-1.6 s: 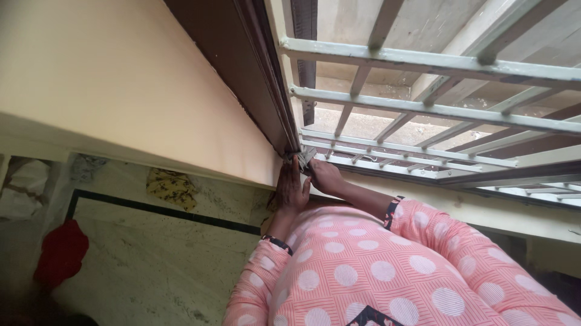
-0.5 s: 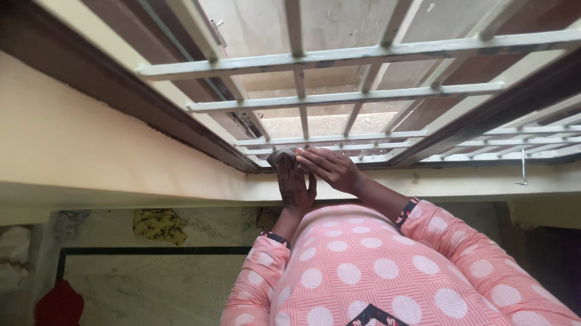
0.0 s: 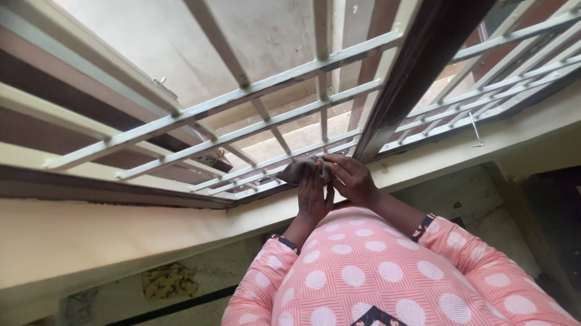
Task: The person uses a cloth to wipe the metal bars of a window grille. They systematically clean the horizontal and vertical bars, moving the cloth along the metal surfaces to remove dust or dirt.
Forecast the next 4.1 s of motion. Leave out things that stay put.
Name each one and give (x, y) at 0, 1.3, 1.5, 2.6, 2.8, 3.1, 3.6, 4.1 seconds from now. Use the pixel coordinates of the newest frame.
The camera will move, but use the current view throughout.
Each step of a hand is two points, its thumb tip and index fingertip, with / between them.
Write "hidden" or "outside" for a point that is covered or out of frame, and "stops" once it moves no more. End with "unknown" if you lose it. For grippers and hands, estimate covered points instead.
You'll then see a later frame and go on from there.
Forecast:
grey cleaning cloth: (300, 170) (399, 54) (373, 112) (376, 123) (384, 132) (395, 129) (381, 121) (369, 129)
left hand: (331, 185)/(321, 164) (415, 104)/(384, 59) (399, 135)/(367, 109) (377, 131)/(349, 111) (367, 135)/(347, 117) (345, 148)/(339, 145) (367, 143)/(327, 112) (373, 147)/(334, 124)
right hand: (331, 176)/(327, 163) (422, 77)/(440, 49) (393, 119)/(401, 103) (394, 126)/(412, 100) (405, 128)/(411, 117) (436, 125)/(437, 107) (408, 119)/(407, 90) (397, 113)/(389, 105)

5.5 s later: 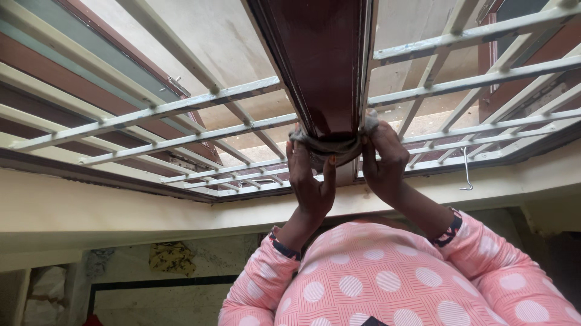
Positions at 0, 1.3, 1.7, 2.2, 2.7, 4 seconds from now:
grey cleaning cloth: (334, 147) (336, 145) (344, 153) (322, 146) (317, 158) (319, 143)
left hand: (330, 157)/(304, 135) (341, 159)/(310, 132) (348, 169)/(324, 136) (319, 173)/(311, 150) (281, 189)/(269, 169) (294, 159)/(304, 149)
right hand: (367, 135)/(364, 126) (366, 135)/(366, 124) (354, 161)/(372, 138) (318, 165)/(323, 145) (316, 166)/(314, 148) (323, 159)/(315, 149)

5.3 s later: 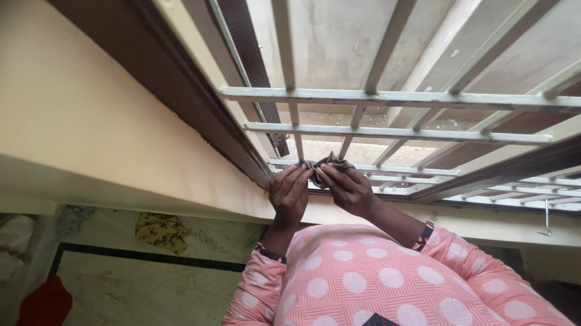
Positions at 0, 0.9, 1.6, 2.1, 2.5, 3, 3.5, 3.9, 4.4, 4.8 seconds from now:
grey cleaning cloth: (320, 168) (437, 162) (444, 130) (428, 140) (415, 148) (411, 157) (387, 117) (372, 149) (363, 136) (361, 143)
left hand: (306, 174)/(309, 169) (411, 172)/(426, 168) (446, 140)/(441, 110) (430, 157)/(420, 123) (426, 161)/(411, 128) (392, 166)/(397, 155) (374, 151)/(371, 131) (366, 162)/(363, 144) (367, 177)/(352, 152) (358, 180)/(353, 157)
right hand: (333, 183)/(320, 170) (437, 173)/(443, 165) (440, 135)/(444, 122) (424, 149)/(434, 130) (415, 155)/(422, 140) (419, 166)/(431, 151) (386, 137)/(382, 125) (368, 154)/(376, 151) (360, 141)/(373, 140) (359, 145)/(369, 138)

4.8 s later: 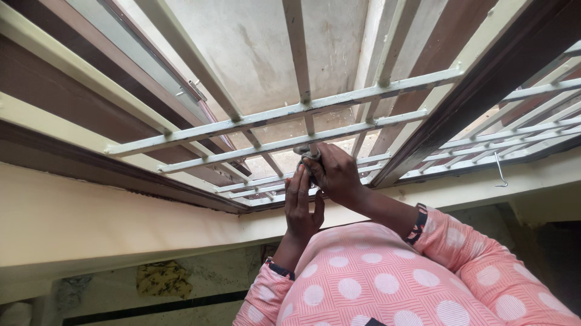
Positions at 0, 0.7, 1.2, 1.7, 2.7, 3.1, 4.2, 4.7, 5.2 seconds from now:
grey cleaning cloth: (308, 157) (309, 166) (322, 184) (276, 160) (273, 150) (283, 164) (243, 160) (249, 174) (216, 151)
left hand: (317, 191)/(305, 171) (310, 184)/(289, 166) (299, 194)/(298, 186) (272, 179)/(258, 158) (275, 167)/(263, 146) (287, 170)/(277, 157) (257, 189)/(230, 157) (190, 247)/(201, 230) outside
right hand: (304, 160)/(312, 150) (315, 169)/(321, 158) (329, 194)/(330, 185) (283, 176)/(279, 159) (284, 165)/(279, 154) (296, 177)/(297, 171) (252, 166)/(255, 158) (252, 178)/(259, 164) (210, 162)/(205, 155)

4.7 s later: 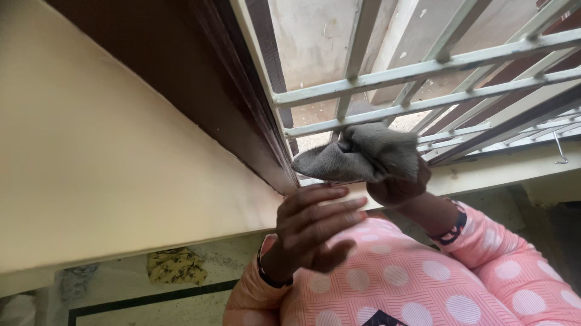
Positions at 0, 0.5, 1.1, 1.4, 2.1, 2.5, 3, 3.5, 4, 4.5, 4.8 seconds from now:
grey cleaning cloth: (359, 154) (320, 130) (465, 110) (535, 95) (448, 96) (483, 77) (520, 74) (335, 114) (355, 115) (504, 65) (498, 62)
left hand: (351, 239)/(360, 219) outside outside outside (488, 162)/(493, 146) (474, 109)/(481, 92) (478, 102)/(491, 91) (326, 155)/(327, 143) (350, 134)/(355, 122) (481, 90)/(508, 76) (484, 91)/(507, 75)
right hand: (362, 158)/(374, 142) (310, 143)/(309, 135) (451, 111)/(463, 93) (529, 87)/(548, 69) (427, 116)/(439, 97) (454, 106)/(461, 97) (491, 93)/(493, 88) (355, 135)/(344, 123) (375, 140)/(367, 129) (495, 98)/(491, 91) (490, 95)/(486, 93)

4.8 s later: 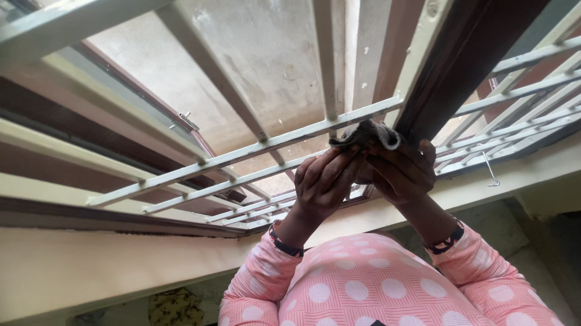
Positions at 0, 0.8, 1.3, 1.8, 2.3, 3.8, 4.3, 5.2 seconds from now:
grey cleaning cloth: (366, 137) (257, 187) (302, 188) (392, 205) (385, 175) (348, 149) (358, 142) (354, 148)
left hand: (351, 163)/(362, 151) (235, 198)/(227, 188) (255, 213)/(246, 202) (378, 218)/(365, 174) (325, 200)/(318, 173) (316, 166)/(318, 163) (323, 159)/(330, 156) (324, 166)/(326, 157)
right hand: (374, 161)/(371, 159) (277, 185)/(268, 177) (352, 175)/(351, 166) (406, 189)/(406, 172) (434, 186)/(440, 169) (393, 137)/(393, 137) (393, 143)/(409, 133) (381, 143)/(383, 140)

